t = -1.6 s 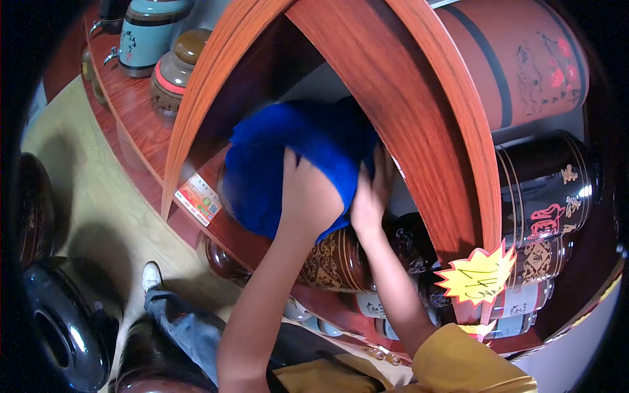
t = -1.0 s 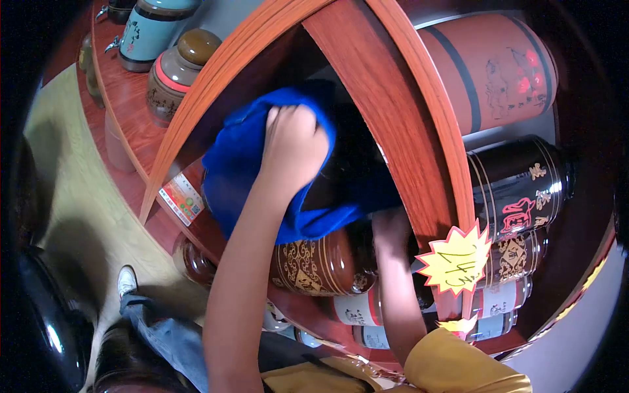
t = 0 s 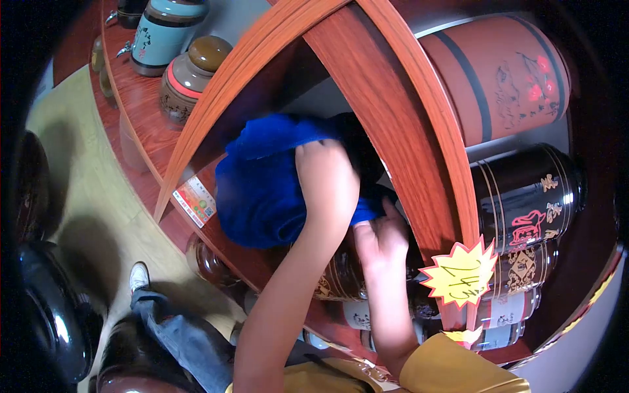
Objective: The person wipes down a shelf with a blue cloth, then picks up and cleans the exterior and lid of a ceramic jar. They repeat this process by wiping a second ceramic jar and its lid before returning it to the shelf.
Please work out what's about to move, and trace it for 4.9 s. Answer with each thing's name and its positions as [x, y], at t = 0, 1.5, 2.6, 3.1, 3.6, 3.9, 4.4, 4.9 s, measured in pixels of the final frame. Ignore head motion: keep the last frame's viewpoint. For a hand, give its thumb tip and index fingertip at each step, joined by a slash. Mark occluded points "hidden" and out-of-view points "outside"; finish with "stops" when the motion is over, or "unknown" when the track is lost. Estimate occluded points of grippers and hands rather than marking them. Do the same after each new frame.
blue cloth: [270, 182] [286, 172] [250, 225] [258, 235] [272, 200] [265, 210] [240, 249] [237, 246]
left hand: [335, 156]/[330, 155] [389, 153]/[387, 139] [237, 152]/[241, 146] [238, 188]/[237, 172] [297, 110]/[296, 102] [292, 107]/[289, 106] [229, 149]/[223, 139] [216, 189]/[212, 178]
right hand: [387, 195]/[373, 179] [395, 234]/[383, 220] [366, 226]/[358, 217] [364, 226]/[358, 215] [363, 230]/[350, 218] [322, 253]/[317, 248] [294, 273]/[287, 267] [278, 271]/[273, 266]

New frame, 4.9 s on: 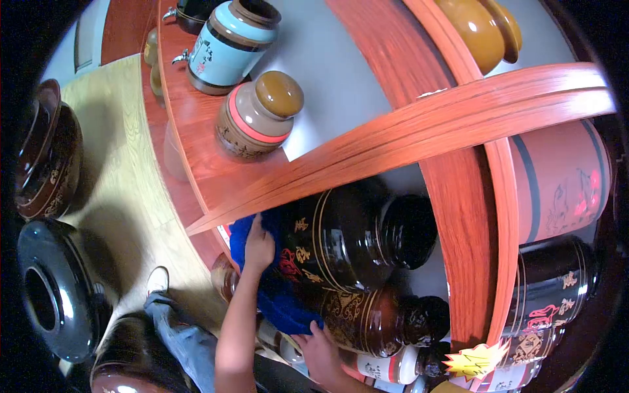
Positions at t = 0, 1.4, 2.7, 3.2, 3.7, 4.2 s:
blue cloth: [276, 293] [277, 299] [259, 300] [277, 363] [307, 377] [264, 375]
left hand: [263, 232]/[259, 218] [257, 224]/[254, 216] [236, 279]/[234, 267] [234, 345]/[230, 336] [282, 382]/[289, 372] [233, 368]/[242, 355]
right hand: [313, 324]/[308, 318] [308, 325]/[295, 323] [315, 352]/[303, 348] [344, 374]/[328, 363] [349, 375]/[336, 364] [308, 347]/[295, 344]

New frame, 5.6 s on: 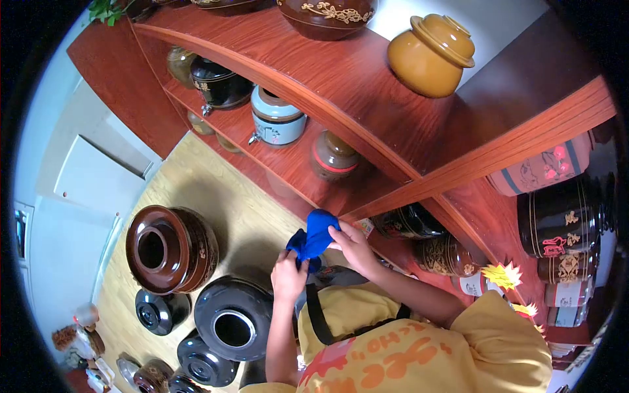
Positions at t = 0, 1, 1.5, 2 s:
blue cloth: [314, 239] [306, 259] [325, 236] hidden
left hand: [307, 261]/[297, 257] [281, 264]/[277, 260] outside unknown
right hand: [329, 230]/[322, 224] [313, 263]/[313, 241] [331, 240]/[332, 227] unknown

